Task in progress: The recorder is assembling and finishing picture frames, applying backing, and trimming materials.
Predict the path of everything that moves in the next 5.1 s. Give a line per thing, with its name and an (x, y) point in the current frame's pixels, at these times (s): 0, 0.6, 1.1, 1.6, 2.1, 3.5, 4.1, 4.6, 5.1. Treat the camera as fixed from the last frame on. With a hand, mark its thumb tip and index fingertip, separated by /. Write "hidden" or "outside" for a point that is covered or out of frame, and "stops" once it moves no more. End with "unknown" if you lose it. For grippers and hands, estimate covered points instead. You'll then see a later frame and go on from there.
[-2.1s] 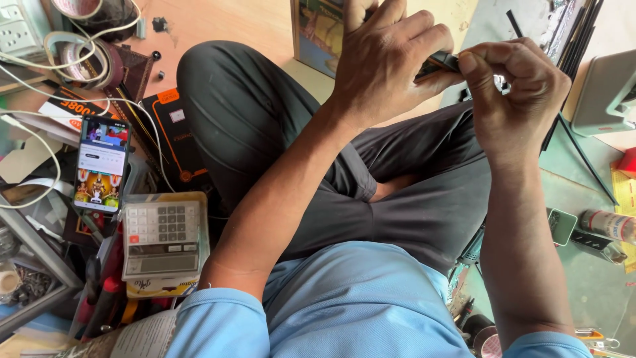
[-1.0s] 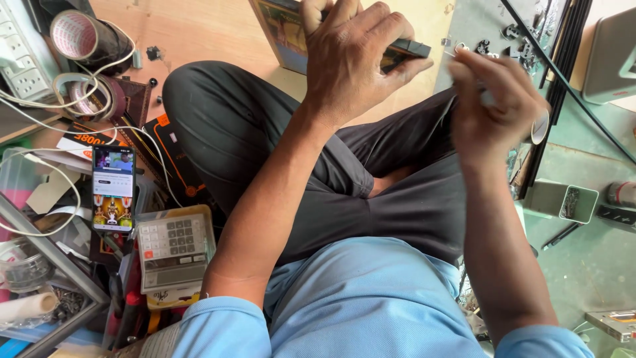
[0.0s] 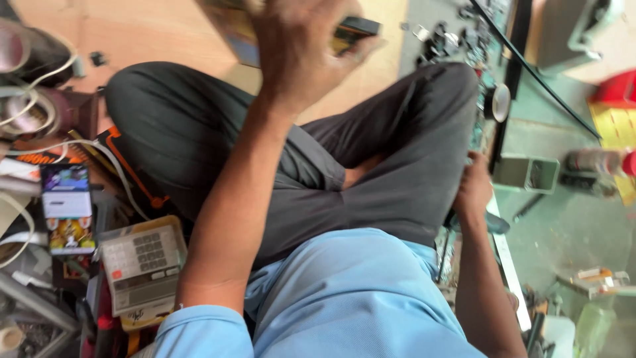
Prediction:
framed portrait picture: (248, 30) (250, 38) (238, 35) (253, 31) (251, 12) (388, 52) (391, 59) (394, 51) (390, 48)
wooden-handled hammer: hidden (490, 43) (483, 118) (479, 157) (477, 181) hidden hidden hidden hidden
left hand: (377, 40)/(357, 18) (383, 45)/(357, 21) (376, 39)/(345, 17) (383, 42)/(353, 15) (375, 36)/(360, 9) (323, 60)/(317, 46) (317, 54)/(319, 49) (325, 41)/(317, 39) (316, 41)/(314, 36)
right hand: (460, 168)/(474, 154) (488, 102)/(490, 81) unknown

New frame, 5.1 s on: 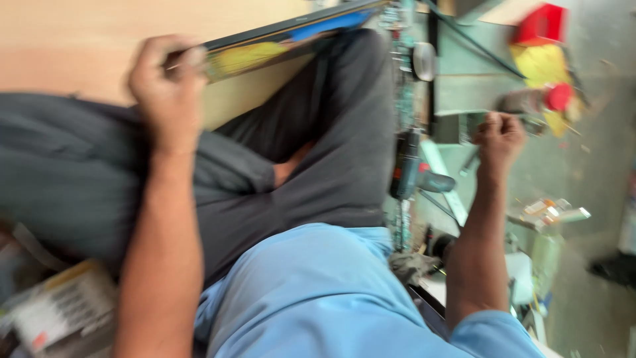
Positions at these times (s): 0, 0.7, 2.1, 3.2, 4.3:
right hand: (493, 113)/(490, 118) (198, 45)/(212, 52) (405, 109)/(409, 108) (387, 142)/(393, 137) (310, 91)/(294, 63)

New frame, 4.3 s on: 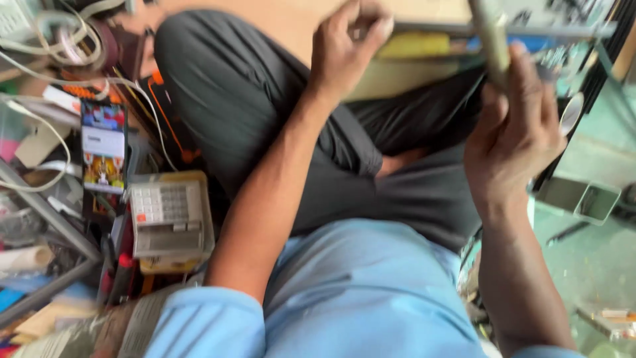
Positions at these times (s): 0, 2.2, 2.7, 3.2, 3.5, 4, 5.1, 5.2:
framed portrait picture: (477, 42) (416, 16) (420, 6) outside (411, 25) (425, 6) (432, 14) (434, 16)
wooden-handled hammer: (494, 45) (517, 206) hidden hidden hidden hidden hidden hidden
long black trim strip: (611, 75) (611, 75) (611, 75) (611, 75) (611, 75) (611, 75) outside outside
left hand: (387, 22)/(386, 19) outside outside outside outside outside outside outside
right hand: (504, 95)/(518, 61) (534, 165)/(527, 166) unknown

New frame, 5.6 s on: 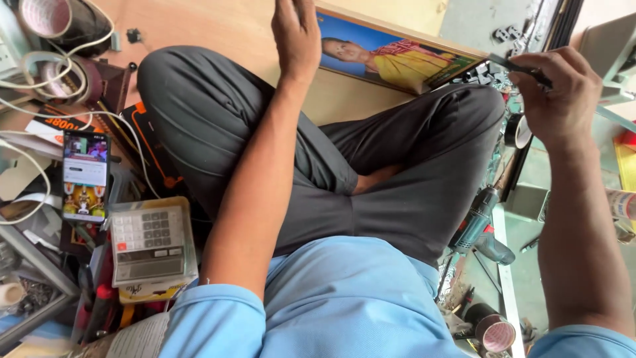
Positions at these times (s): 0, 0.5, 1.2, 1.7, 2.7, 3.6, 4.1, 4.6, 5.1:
framed portrait picture: (390, 54) (386, 56) (381, 52) (406, 52) (406, 56) (347, 45) (343, 42) (333, 39) (338, 41)
long black trim strip: (606, 111) (582, 91) (450, 52) (509, 46) (630, 40) (599, 52) (575, 44) (538, 38) (560, 44)
left hand: outside outside outside outside (378, 5)/outside (416, 56)/(415, 25) (446, 43)/(455, 33) (437, 49)/(434, 46) (438, 53)/(436, 46)
right hand: (523, 80)/(521, 69) (495, 71)/(489, 62) (328, 14)/(331, 10) (332, 12)/(331, 8) (491, 59)/(488, 55) (447, 54)/(443, 48) (438, 67)/(439, 52) (500, 169)/(512, 162) (464, 194)/(468, 192)

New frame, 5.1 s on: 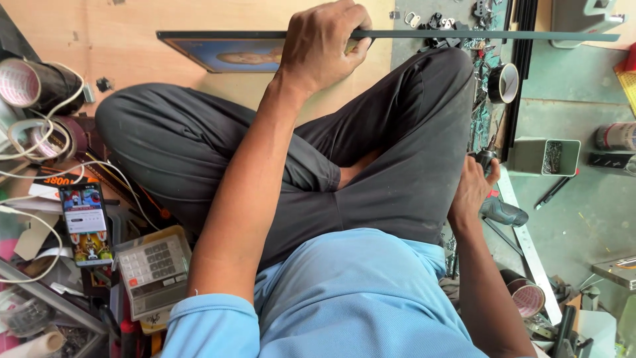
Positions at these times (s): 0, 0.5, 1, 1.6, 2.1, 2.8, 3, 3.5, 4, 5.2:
long black trim strip: (390, 34) (386, 35) (383, 34) (381, 35) (383, 36) (405, 25) (400, 27) (395, 25) (264, 34) (267, 45)
yellow-handled scissors: hidden hidden hidden hidden (486, 151) (407, 113) (379, 81) (376, 77) (400, 59) (354, 20)
left hand: (368, 37)/(361, 31) (367, 36)/(359, 32) (368, 35)/(358, 31) (363, 35)/(360, 33) (362, 35)/(357, 33) (370, 23)/(365, 28) (370, 23)/(365, 26) (365, 19)/(362, 25) (364, 18)/(365, 16) (353, 44)/(348, 16)
right hand: (450, 165)/(455, 163) (442, 183)/(446, 178) (446, 186)/(452, 186) (449, 184)/(457, 189) (485, 178)/(476, 175) (410, 152)/(384, 148) (372, 118)/(361, 114) (361, 122)/(360, 110) (375, 101)/(380, 93) (372, 42)/(376, 38)

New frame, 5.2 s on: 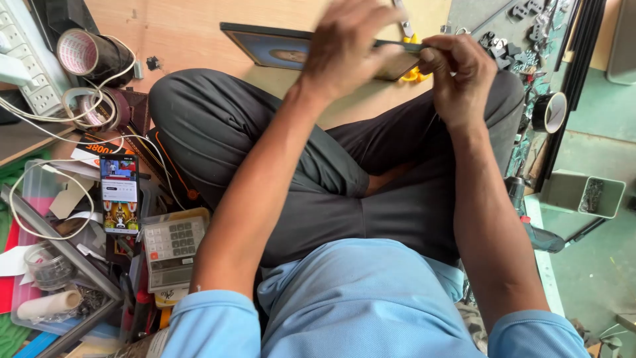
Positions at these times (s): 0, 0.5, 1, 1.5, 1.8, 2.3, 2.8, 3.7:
framed portrait picture: (318, 52) (363, 52) (366, 53) (364, 56) (360, 60) (358, 57) (359, 56) (349, 55)
long black trim strip: (318, 37) (361, 34) (368, 34) (364, 41) (360, 43) (357, 41) (358, 40) (353, 41)
left hand: (403, 46)/(404, 18) (368, 38)/(361, 25) (370, 34)/(364, 25) (367, 42)/(362, 32) (362, 43)/(356, 36) stops
right hand: (423, 46)/(427, 42) (461, 48)/(460, 48) (589, 108)/(601, 96) (582, 192)/(592, 184) (573, 198)/(577, 193) (598, 205)/(601, 193) (608, 202)/(608, 192) (376, 39)/(382, 38)

